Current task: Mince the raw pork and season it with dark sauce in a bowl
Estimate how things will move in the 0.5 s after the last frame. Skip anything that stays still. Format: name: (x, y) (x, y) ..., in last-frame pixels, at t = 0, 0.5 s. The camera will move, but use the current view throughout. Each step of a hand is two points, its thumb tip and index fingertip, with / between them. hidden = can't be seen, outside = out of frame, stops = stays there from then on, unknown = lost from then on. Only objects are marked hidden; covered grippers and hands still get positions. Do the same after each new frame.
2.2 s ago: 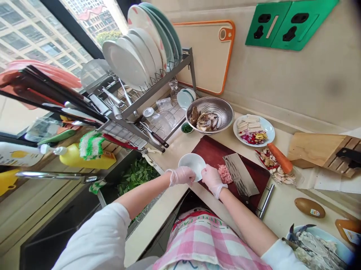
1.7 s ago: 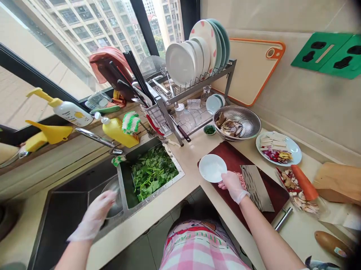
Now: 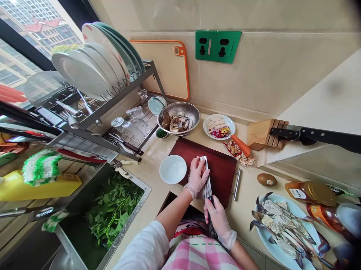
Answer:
steel cleaver: (205, 182) (214, 176)
left hand: (209, 172)/(206, 162) (173, 164)/(175, 158)
right hand: (207, 199)/(208, 205) (215, 203)/(218, 195)

